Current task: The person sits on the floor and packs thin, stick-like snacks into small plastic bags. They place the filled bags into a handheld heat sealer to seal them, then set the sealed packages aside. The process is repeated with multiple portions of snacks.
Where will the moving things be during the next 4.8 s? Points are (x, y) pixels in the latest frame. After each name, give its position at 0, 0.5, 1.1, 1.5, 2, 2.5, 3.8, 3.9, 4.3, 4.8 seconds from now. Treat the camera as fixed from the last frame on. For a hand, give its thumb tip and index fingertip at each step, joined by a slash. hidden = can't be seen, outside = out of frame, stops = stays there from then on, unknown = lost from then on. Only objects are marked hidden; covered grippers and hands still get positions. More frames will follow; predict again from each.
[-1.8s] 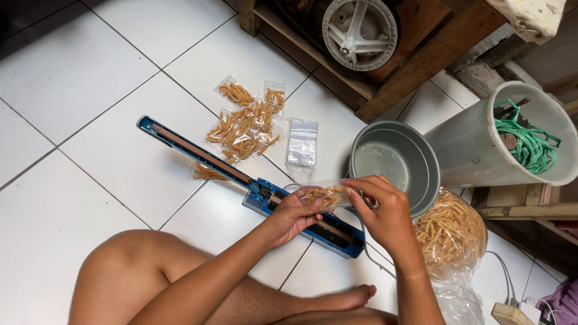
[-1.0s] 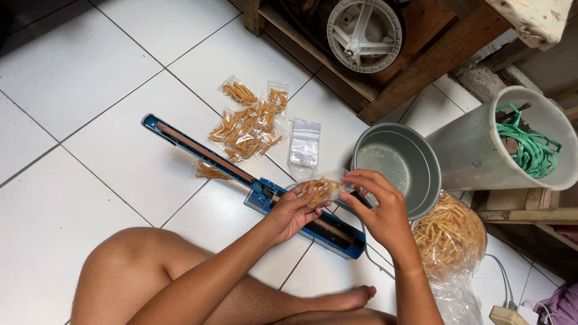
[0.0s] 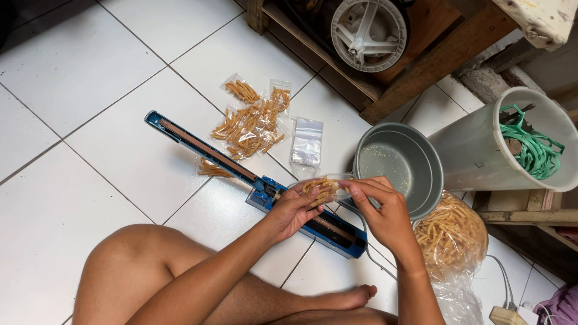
small clear bag of snack sticks: (322, 190) (322, 192) (327, 202) (313, 217) (316, 231) (317, 230) (329, 202) (324, 204) (316, 208) (319, 210)
left hand: (318, 188)/(322, 180) (323, 193)/(327, 185) (333, 219)/(336, 197) (327, 223)/(329, 210) (330, 236)/(336, 225) (334, 227)/(339, 216) (320, 191)/(309, 193) (297, 174)/(302, 206) (304, 204)/(309, 227) (309, 218)/(312, 228)
right hand: (351, 186)/(340, 184) (338, 195)/(334, 185) (349, 196)/(341, 198) (326, 221)/(321, 210) (331, 231)/(328, 217) (341, 222)/(338, 218) (339, 206)/(345, 211) (331, 211)/(338, 214) (315, 228)/(317, 228) (319, 234)/(323, 233)

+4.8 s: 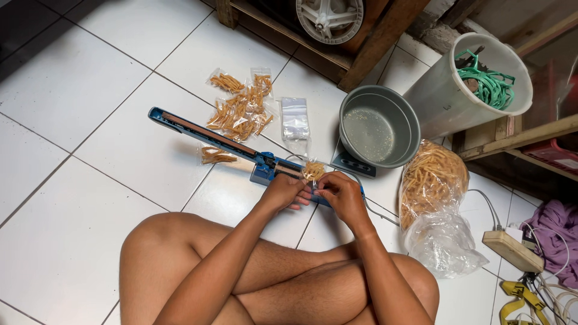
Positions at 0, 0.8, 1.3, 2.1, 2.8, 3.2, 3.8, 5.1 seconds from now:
small clear bag of snack sticks: (313, 172) (312, 168) (312, 165) (311, 161) (311, 163) (311, 160) (309, 172) (313, 159)
blue heat sealer: (270, 166) (270, 166) (270, 166) (270, 166) (270, 166) (264, 167) (298, 174) (303, 177)
left hand: (306, 181)/(311, 190) (306, 166)/(310, 167) (316, 214)/(317, 180) (316, 218)/(313, 180) (313, 222)/(317, 182) (313, 226)/(311, 203) (314, 225)/(316, 184) (314, 225)/(315, 184)
right hand: (317, 192)/(321, 189) (327, 172)/(322, 170) (318, 184)/(314, 183) (298, 170)/(300, 144) (315, 177)/(322, 151) (267, 165)/(268, 143) (341, 150)/(349, 138) (352, 175)/(342, 176)

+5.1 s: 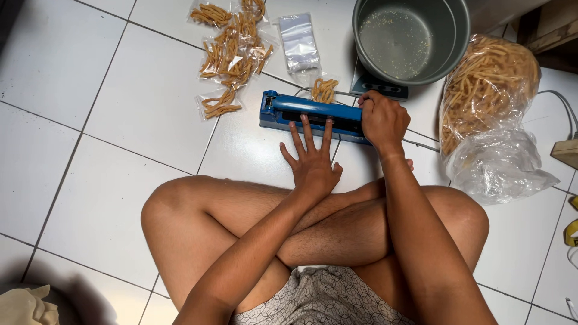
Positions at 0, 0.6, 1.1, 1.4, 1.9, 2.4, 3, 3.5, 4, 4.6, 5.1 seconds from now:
small clear bag of snack sticks: (323, 91) (324, 90) (323, 92) (321, 93) (308, 110) (315, 96) (319, 95) (317, 130) (320, 132) (318, 126) (321, 144)
blue heat sealer: (316, 115) (316, 115) (315, 114) (316, 115) (307, 116) (270, 112) (276, 111) stops
left hand: (334, 166)/(329, 120) (335, 166)/(329, 120) (333, 166)/(328, 121) (330, 167)/(326, 123) (326, 165)/(321, 124) (326, 162)/(320, 137) (326, 156)/(319, 123) (320, 131)/(316, 122) (321, 129)/(320, 126) (321, 120)/(321, 115) (332, 137)/(327, 133)
right hand: (374, 102)/(362, 105) (373, 102)/(362, 105) (372, 102)/(361, 106) (370, 102)/(362, 103) (356, 96)/(379, 67) (255, 104)/(253, 93) (318, 116)/(338, 71) (324, 114)/(322, 103) (301, 111)/(303, 97) (351, 114)/(347, 108) (324, 124)/(321, 115)

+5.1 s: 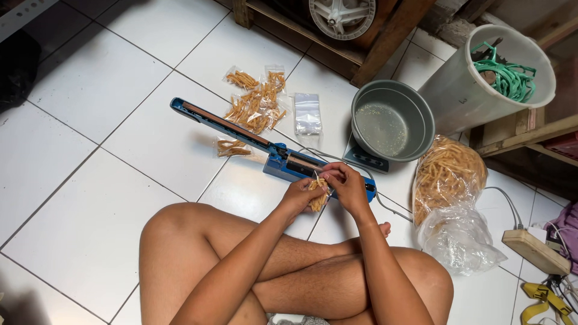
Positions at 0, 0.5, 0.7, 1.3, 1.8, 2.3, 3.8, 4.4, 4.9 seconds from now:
blue heat sealer: (284, 159) (284, 159) (284, 159) (276, 160) (318, 167) stops
right hand: (323, 176)/(321, 169) (326, 168)/(325, 166) (322, 160)/(321, 162) (260, 146)/(257, 128) (366, 164)/(368, 150) (356, 163)/(347, 167) (357, 164)/(348, 168) (357, 164)/(349, 167) (355, 162)/(348, 160)

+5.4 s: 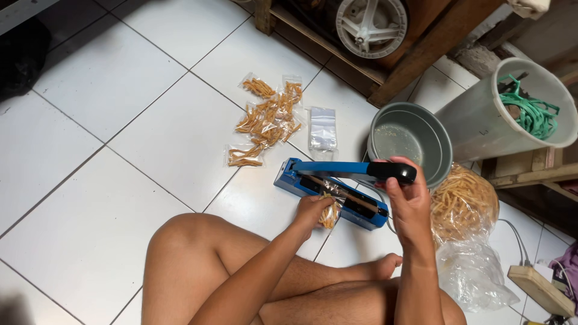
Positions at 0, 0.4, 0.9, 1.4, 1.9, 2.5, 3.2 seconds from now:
small clear bag of snack sticks: (330, 210) (330, 221) (330, 211) (328, 209) (329, 180) hidden hidden
blue heat sealer: (331, 183) (286, 171) (299, 174) stops
left hand: (334, 199)/(331, 205) (326, 200)/(329, 208) (336, 201)/(336, 205) (335, 200)/(333, 204) (324, 177)/(325, 177) (282, 142)/(280, 127) (374, 215)/(381, 214)
right hand: (389, 178)/(394, 158) (280, 157)/(280, 147) (324, 183)/(323, 173) (333, 184)/(331, 181) (337, 176)/(336, 168) (290, 126)/(293, 121) (423, 206)/(427, 201)

